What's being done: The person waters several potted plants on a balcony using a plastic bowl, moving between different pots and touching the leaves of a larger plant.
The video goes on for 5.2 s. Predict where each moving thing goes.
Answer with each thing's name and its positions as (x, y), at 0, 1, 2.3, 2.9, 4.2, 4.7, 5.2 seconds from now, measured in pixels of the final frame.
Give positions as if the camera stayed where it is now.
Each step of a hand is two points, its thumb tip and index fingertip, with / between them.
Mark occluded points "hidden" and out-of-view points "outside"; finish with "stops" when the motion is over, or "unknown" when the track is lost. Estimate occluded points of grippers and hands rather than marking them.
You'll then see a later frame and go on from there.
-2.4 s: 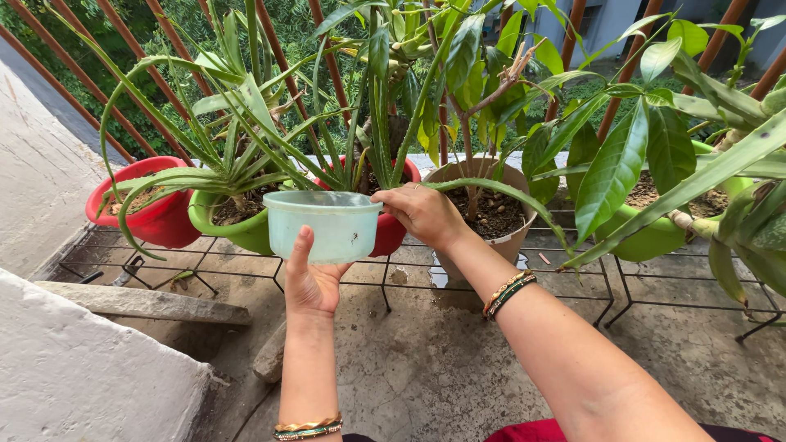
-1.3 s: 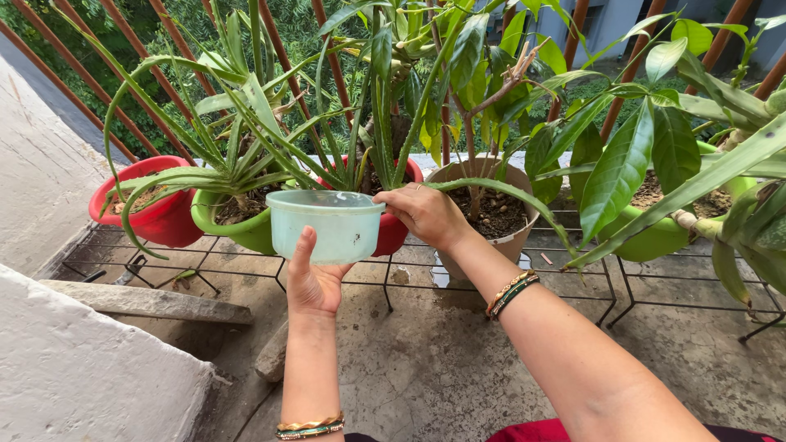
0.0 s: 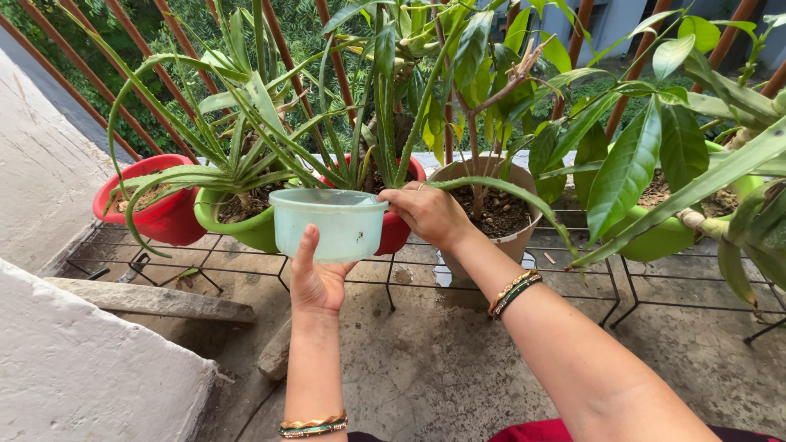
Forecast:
left hand: (314, 229)/(316, 209) (312, 228)/(317, 209) (315, 229)/(314, 206) (313, 228)/(316, 208) (310, 226)/(315, 207) (310, 227)/(314, 207) (296, 255)/(305, 208)

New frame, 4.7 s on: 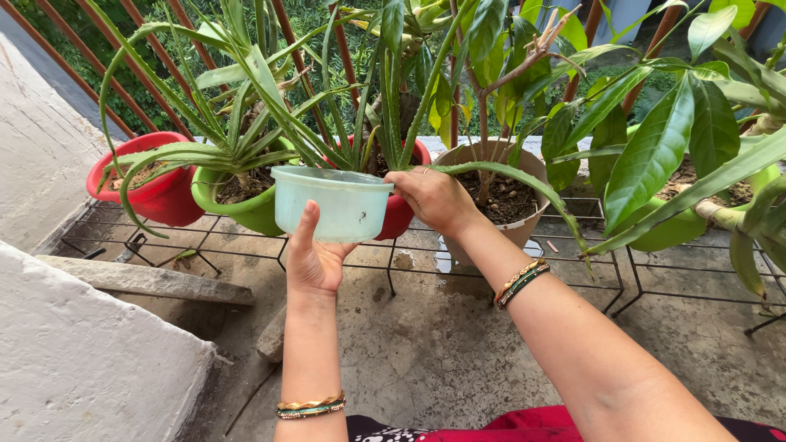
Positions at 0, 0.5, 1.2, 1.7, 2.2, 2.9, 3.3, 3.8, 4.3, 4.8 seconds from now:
pale green plastic bowl: (332, 204) (324, 208) (343, 199) (606, 281) outside (659, 216) (653, 189) (641, 188) (630, 192) (622, 193)
left hand: (315, 203)/(318, 183) (300, 232)/(308, 184) (297, 256)/(331, 174) (526, 314)/(575, 232) (686, 401)/(737, 331) (588, 214)/(581, 195) (607, 196)/(570, 170) (587, 182)/(579, 161) (574, 182)/(585, 166) (571, 182)/(580, 172)
right hand: (397, 190)/(388, 179) (399, 178)/(395, 159) (407, 300)/(456, 180) (624, 394)/(727, 241) outside (640, 257)/(746, 211) (626, 226)/(722, 188) (620, 226)/(708, 190) (618, 231)/(700, 196) (621, 234)/(692, 198)

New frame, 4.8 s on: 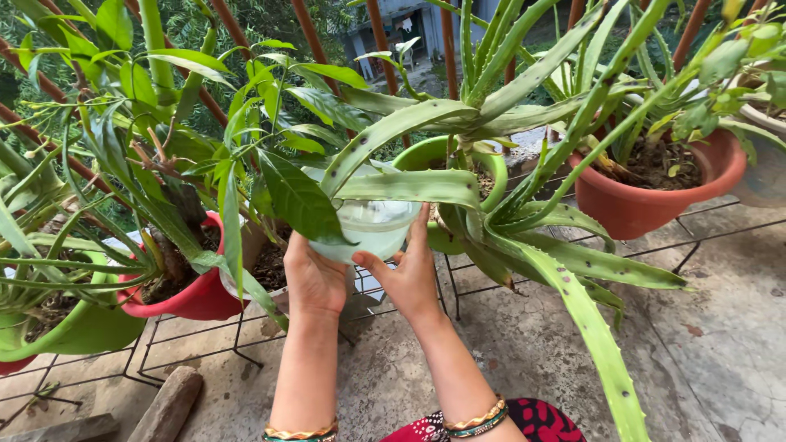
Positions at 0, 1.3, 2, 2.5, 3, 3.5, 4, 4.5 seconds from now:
pale green plastic bowl: (357, 212) (367, 212) (377, 209) (379, 209) (381, 208) (382, 209) (386, 208) (389, 206)
left hand: (303, 217)/(322, 201) (321, 213)/(322, 196) (338, 203)/(343, 186) (342, 198)/(334, 182) (340, 194)/(337, 184) (344, 198)/(343, 184) (343, 193)/(348, 184) (350, 186)/(351, 177)
right hand: (354, 254)/(427, 197) (373, 253)/(436, 201) (381, 251)/(443, 202) (382, 247)/(444, 202) (384, 247)/(444, 202) (386, 247)/(444, 202) stops

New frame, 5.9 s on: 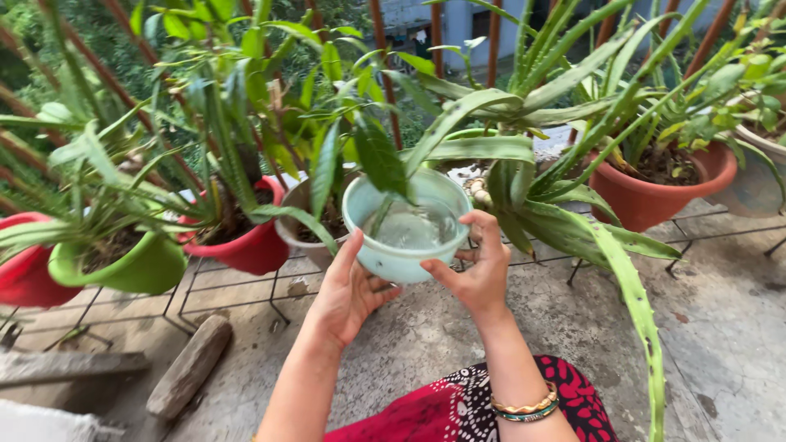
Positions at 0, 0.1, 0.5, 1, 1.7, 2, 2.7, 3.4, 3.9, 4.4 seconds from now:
pale green plastic bowl: (407, 226) (393, 234) (304, 280) (286, 291) (354, 196) (334, 178) (324, 186) (317, 181) stops
left hand: (353, 231)/(391, 237) (340, 245)/(378, 253) (255, 305)/(304, 314) (237, 323)/(280, 324) (279, 277)/(250, 240) (304, 294)/(282, 242) (301, 295)/(284, 248) stops
right hand: (421, 256)/(460, 217) (411, 267)/(449, 224) (327, 319)/(357, 263) (302, 339)/(319, 276) (348, 222)/(379, 183) (324, 210)/(351, 167) (316, 214)/(335, 177) (312, 214)/(320, 169) (312, 216)/(319, 171) (310, 218)/(315, 174)

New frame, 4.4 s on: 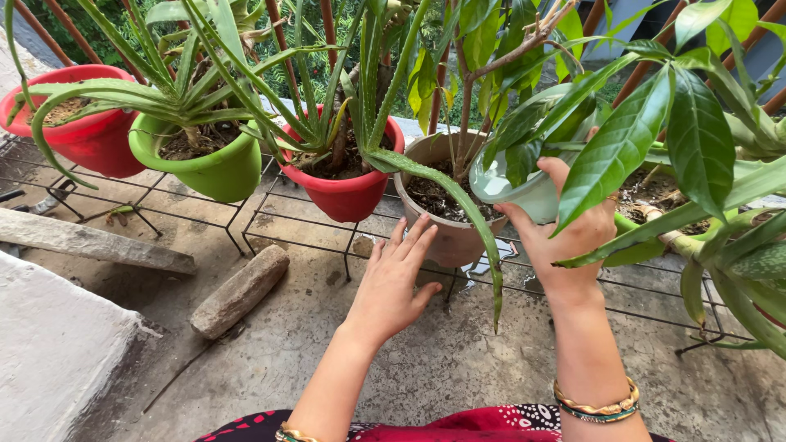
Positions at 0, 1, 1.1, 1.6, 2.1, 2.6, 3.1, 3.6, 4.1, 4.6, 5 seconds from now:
pale green plastic bowl: (528, 169) (534, 167) (534, 167) (543, 166) (557, 168) (560, 160) (558, 157) (557, 159) (562, 162) (558, 160) (555, 159)
right hand: (497, 208)/(545, 162) (502, 205)/(546, 167) (500, 206)/(547, 167) (504, 199)/(551, 160) (515, 198)/(571, 150) (509, 194)/(570, 139) (506, 194)/(565, 140) (509, 193)/(565, 140) (513, 191)/(557, 149) (508, 190)/(557, 144) (507, 192)/(558, 140)

